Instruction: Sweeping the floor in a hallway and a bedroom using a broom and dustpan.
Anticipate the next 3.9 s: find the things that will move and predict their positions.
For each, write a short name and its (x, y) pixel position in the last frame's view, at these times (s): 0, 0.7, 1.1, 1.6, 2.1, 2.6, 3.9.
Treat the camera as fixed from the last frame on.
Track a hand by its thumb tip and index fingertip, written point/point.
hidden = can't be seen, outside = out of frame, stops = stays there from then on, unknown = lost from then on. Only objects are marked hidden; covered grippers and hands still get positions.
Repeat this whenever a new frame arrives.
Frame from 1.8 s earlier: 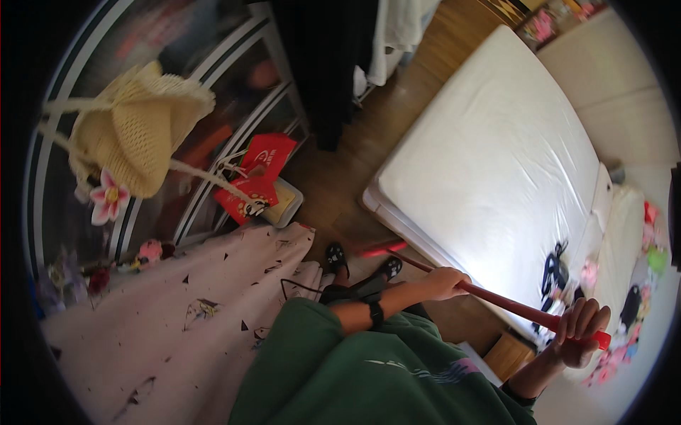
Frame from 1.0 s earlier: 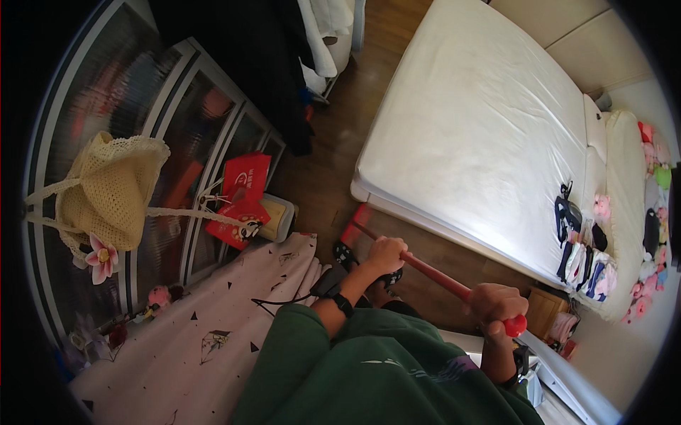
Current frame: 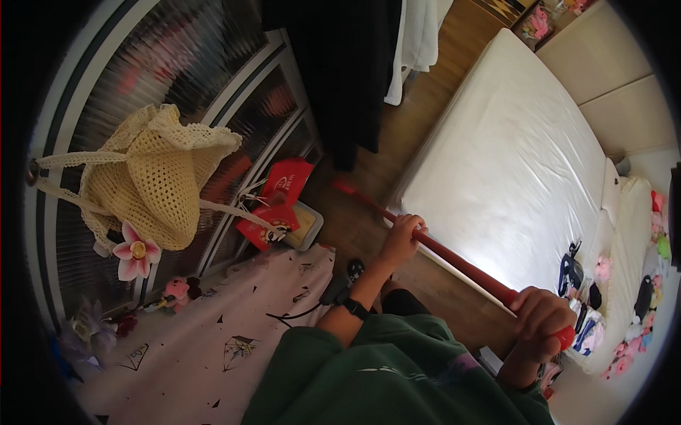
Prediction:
red broom: (426, 240) (405, 155) (395, 153) (386, 162) (384, 160) (321, 127) (321, 163)
pink patterned curtain: (208, 340) (208, 340) (208, 340) outside outside outside (319, 324)
left hand: (424, 231)/(421, 229) (315, 284)/(304, 279) (276, 268)/(263, 259) (324, 292)/(310, 299) (318, 302)/(310, 310) (347, 302)/(342, 310) (321, 309)/(318, 314)
right hand: (552, 347)/(540, 334) (520, 146)/(515, 151) (436, 136)/(441, 132) (438, 140)/(444, 139) (400, 145)/(400, 141) (320, 90)/(321, 69) (322, 280)/(320, 265)

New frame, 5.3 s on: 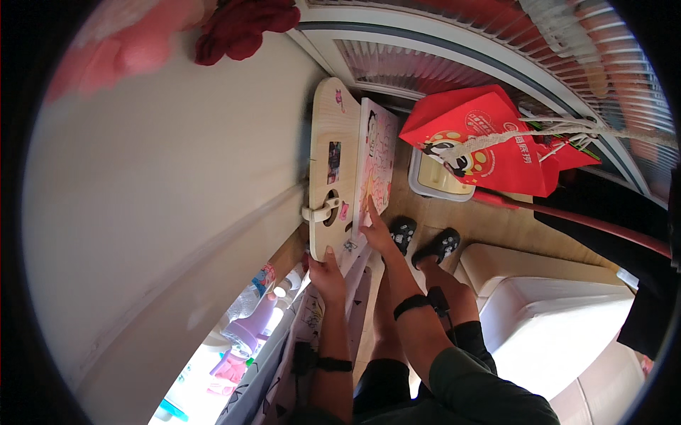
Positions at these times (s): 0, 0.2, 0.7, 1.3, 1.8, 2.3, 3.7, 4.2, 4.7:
red broom: (575, 218) (575, 218) (575, 218) (575, 218) (575, 218) (579, 242) (583, 351) (602, 382) (614, 362)
small bin with yellow lid: (442, 174) (442, 174) (442, 174) (421, 170) stops
left hand: (330, 250)/(322, 244) (335, 258)/(324, 248) (414, 219)/(405, 208) (396, 186)/(385, 175) (418, 264)/(414, 258) (472, 278)/(467, 267) (564, 315)/(567, 311) (581, 353)/(580, 353) (596, 331)/(593, 327)
right hand: (362, 226)/(374, 196) (432, 211)/(437, 209) (478, 183)/(480, 180) (447, 193)/(448, 186) (566, 232)/(574, 230) (588, 241)/(587, 237) unknown

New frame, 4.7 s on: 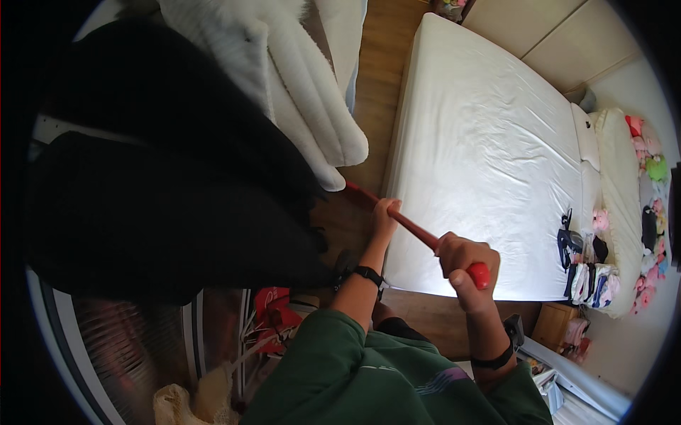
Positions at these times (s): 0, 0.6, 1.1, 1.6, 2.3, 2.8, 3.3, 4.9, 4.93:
red broom: (402, 220) (418, 200) (426, 113) (387, 83) (404, 71) (427, 32) (407, 8) outside outside
left hand: (399, 203)/(398, 203) (404, 189)/(403, 188) (419, 124)/(414, 129) (383, 93)/(381, 102) (396, 83)/(395, 92) (417, 59)/(417, 65) (406, 28)/(404, 35) (423, 4)/(418, 8) (425, 3)/(420, 7)
right hand: (452, 276)/(465, 280) (488, 199)/(491, 216) (493, 96)/(502, 120) (387, 41)/(404, 49) (420, 20)/(434, 31) outside outside outside outside

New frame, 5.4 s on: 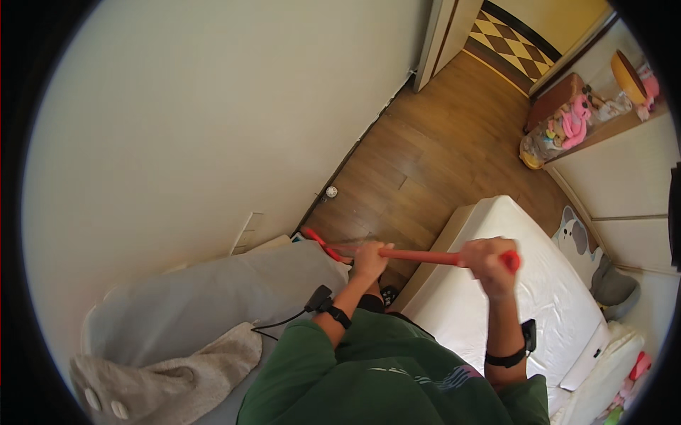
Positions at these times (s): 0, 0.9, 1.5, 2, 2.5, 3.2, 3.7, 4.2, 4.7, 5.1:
red broom: (394, 254) (391, 208) (446, 157) (442, 122) (403, 159) (413, 178) (415, 177) (411, 177) (413, 178) (400, 185)
small reed diffuser with black sticks: hidden hidden hidden (322, 197) (322, 197) (323, 204) (309, 226) stops
jar with white perforated lid: (331, 192) (331, 192) (331, 192) (331, 192) (331, 192) (331, 192) (331, 192) (331, 192) (331, 194) (318, 223)
left hand: (394, 244)/(383, 253) (395, 223)/(390, 225) (448, 176)/(440, 184) (446, 149)/(435, 146) (335, 222)/(332, 223) (325, 205)/(319, 207) (310, 229)/(306, 232) (320, 230)/(316, 235) (337, 198)/(325, 201) (324, 227)/(313, 231)
right hand: (495, 258)/(496, 276) (461, 161)/(466, 183) (539, 99)/(543, 120) (528, 65)/(526, 70) (432, 154)/(435, 152) (436, 164)/(441, 168) (441, 160)/(445, 164) (436, 161)/(435, 162) (439, 163)/(442, 167) (426, 165)/(429, 170)

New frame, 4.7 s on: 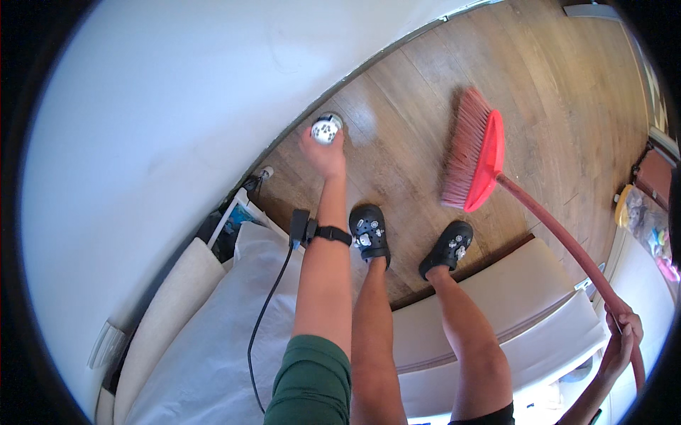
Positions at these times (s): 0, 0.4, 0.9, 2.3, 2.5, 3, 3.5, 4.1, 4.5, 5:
red broom: (553, 225) (528, 236) (525, 242) hidden hidden hidden hidden hidden hidden hidden
jar with white perforated lid: (326, 130) (284, 183) (276, 189) (276, 189) (276, 189) (276, 189) (276, 189) (276, 189) hidden hidden
left hand: (339, 132)/(308, 130) (296, 181)/(272, 184) (347, 210)/(311, 202) unknown
right hand: (629, 325)/(623, 318) (621, 329)/(612, 322) (587, 312)/(578, 286) unknown

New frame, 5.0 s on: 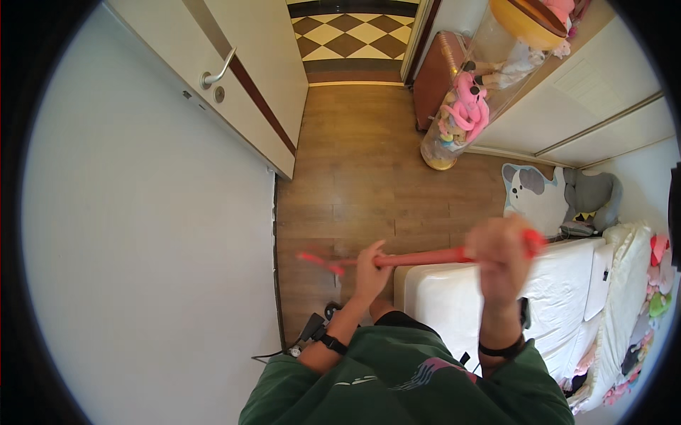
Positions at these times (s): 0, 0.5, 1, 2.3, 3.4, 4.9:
red broom: (394, 260) (363, 189) (319, 209) (392, 212) (521, 231) (596, 236)
left hand: (387, 258)/(385, 246) (368, 185)/(370, 176) (332, 223)/(339, 215) (396, 222)/(399, 221) (478, 235)/(479, 235) (562, 239)/(562, 241)
right hand: (509, 230)/(504, 256) (388, 186)/(400, 202) (327, 162)/(339, 188) (382, 255)/(415, 275) (602, 263)/(594, 281) (639, 249)/(632, 258)

